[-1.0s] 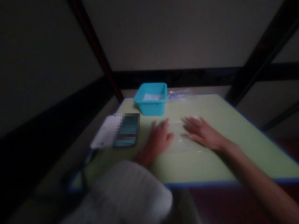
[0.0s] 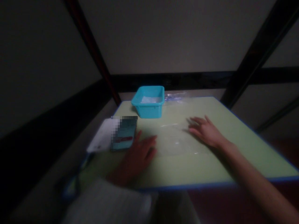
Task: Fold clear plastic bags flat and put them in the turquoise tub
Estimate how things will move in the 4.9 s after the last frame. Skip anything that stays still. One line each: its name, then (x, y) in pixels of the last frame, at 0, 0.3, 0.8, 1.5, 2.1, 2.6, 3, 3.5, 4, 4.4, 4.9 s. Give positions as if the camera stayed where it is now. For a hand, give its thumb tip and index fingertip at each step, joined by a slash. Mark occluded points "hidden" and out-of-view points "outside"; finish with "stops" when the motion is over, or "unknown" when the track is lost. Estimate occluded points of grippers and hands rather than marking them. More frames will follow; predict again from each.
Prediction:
clear plastic bag: (180, 139) (179, 141) (179, 144) (177, 147) stops
left hand: (155, 149)/(158, 140) (157, 155)/(162, 148) (164, 167)/(168, 160) (166, 159)/(170, 146) (173, 147)/(172, 133) (177, 147)/(175, 131) (176, 146)/(174, 130) (176, 160)/(181, 142) (179, 167)/(180, 165) (180, 174)/(181, 173) (171, 150)/(177, 140)
right hand: (189, 131)/(188, 129) (189, 131)/(187, 126) (187, 132)/(185, 125) (180, 137)/(176, 121) (180, 147)/(174, 128) (181, 149)/(175, 129) (182, 145)/(176, 127) (189, 130)/(185, 122) (185, 132)/(181, 125) (178, 137)/(173, 126) (182, 138)/(174, 122)

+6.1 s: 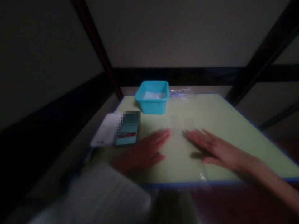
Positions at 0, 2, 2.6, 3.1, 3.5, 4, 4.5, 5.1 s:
clear plastic bag: (181, 146) (186, 141) (180, 135) (179, 138) stops
right hand: (201, 164)/(189, 136) (204, 146)/(192, 155) (189, 122)/(189, 135) (190, 130)/(187, 119) (192, 132)/(189, 119) (193, 131)/(193, 120) (198, 146)/(197, 131) (202, 148)/(198, 131)

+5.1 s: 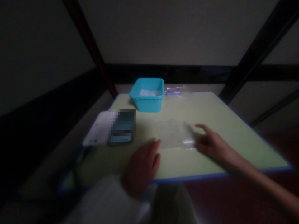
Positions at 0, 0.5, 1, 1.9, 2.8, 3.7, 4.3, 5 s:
left hand: (157, 155)/(161, 143) (177, 163)/(178, 141) (194, 169)/(196, 146) (196, 174)/(199, 150) (174, 141)/(172, 129) (174, 137)/(173, 124) (178, 135)/(176, 124) (172, 136)/(166, 123)
right hand: (197, 144)/(193, 128) (187, 157)/(183, 133) (189, 121)/(189, 119) (185, 120)/(186, 107) (176, 142)/(174, 127) (184, 135)/(183, 122) (179, 134)/(177, 122) (182, 137)/(182, 121)

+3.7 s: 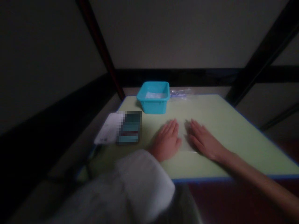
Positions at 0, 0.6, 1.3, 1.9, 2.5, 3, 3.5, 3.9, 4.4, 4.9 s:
left hand: (179, 138)/(178, 125) (182, 136)/(181, 125) (177, 137)/(171, 125) (185, 158)/(182, 136) (183, 176)/(181, 148) (171, 174)/(173, 147) (175, 149)/(173, 131) (178, 138)/(178, 127) (179, 141)/(181, 128) (168, 150)/(173, 144)
right hand: (189, 137)/(188, 124) (183, 135)/(182, 124) (187, 138)/(187, 122) (186, 156)/(184, 132) (189, 176)/(184, 148) (200, 175)/(193, 149) (197, 156)/(194, 132) (180, 140)/(178, 128) (189, 142)/(184, 127) (204, 155)/(204, 156)

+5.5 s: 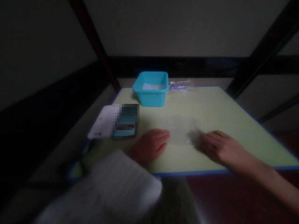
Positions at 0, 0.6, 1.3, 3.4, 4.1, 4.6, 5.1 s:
clear plastic bag: (180, 130) (180, 128) (185, 130) (182, 144) (180, 131) stops
left hand: (166, 144)/(172, 140) (167, 148)/(172, 138) (163, 132)/(166, 133) (163, 126)/(160, 128) (164, 119)/(168, 115) (176, 133)/(175, 120) (172, 128)/(173, 116)
right hand: (203, 147)/(204, 150) (203, 143)/(197, 141) (211, 135)/(205, 137) (194, 125)/(196, 129) (188, 116)/(182, 114) (181, 134)/(175, 117) (192, 116)/(184, 113)

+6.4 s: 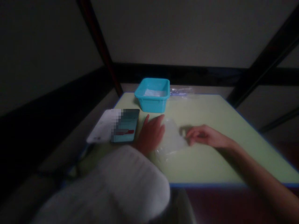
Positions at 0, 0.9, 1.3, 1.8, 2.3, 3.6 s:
clear plastic bag: (171, 137) (174, 136) (178, 135) stops
left hand: (162, 126)/(166, 119) (155, 123)/(159, 122) (170, 134)/(170, 122) (179, 144)/(172, 124) (179, 147)/(172, 125) (180, 147)/(171, 125)
right hand: (191, 141)/(187, 139) (188, 149)/(179, 121) (185, 127)/(181, 113) (172, 136)/(171, 123) (179, 133)/(178, 119) (188, 143)/(185, 125)

